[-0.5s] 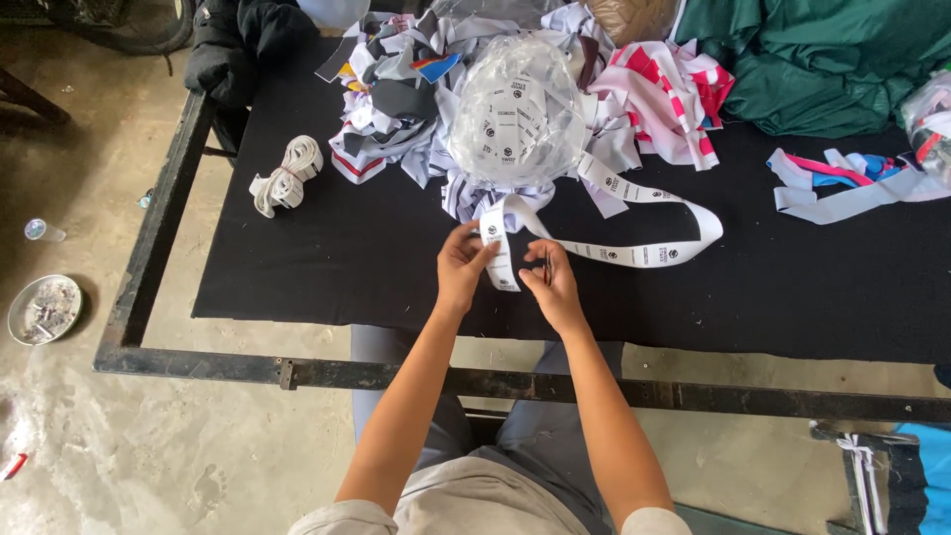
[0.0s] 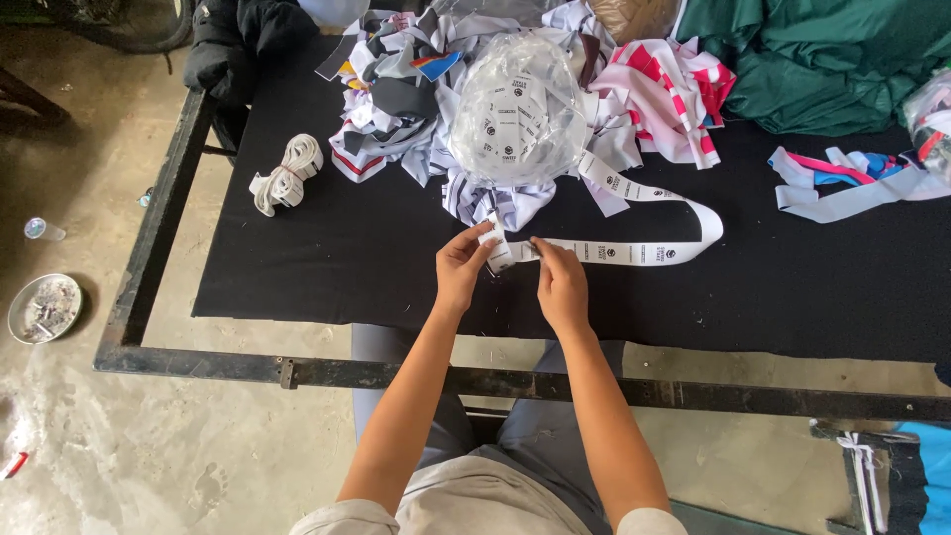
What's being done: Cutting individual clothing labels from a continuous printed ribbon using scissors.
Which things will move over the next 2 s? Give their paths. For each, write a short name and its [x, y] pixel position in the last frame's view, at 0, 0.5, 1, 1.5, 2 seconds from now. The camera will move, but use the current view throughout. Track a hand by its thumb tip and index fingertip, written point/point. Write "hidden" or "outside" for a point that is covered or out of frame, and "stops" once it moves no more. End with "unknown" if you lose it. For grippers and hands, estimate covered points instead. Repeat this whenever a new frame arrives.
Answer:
left hand: [497, 240]/[492, 224] [519, 266]/[519, 245] [524, 278]/[529, 258] stops
right hand: [544, 258]/[532, 240] [544, 251]/[544, 275] [536, 258]/[545, 283] stops

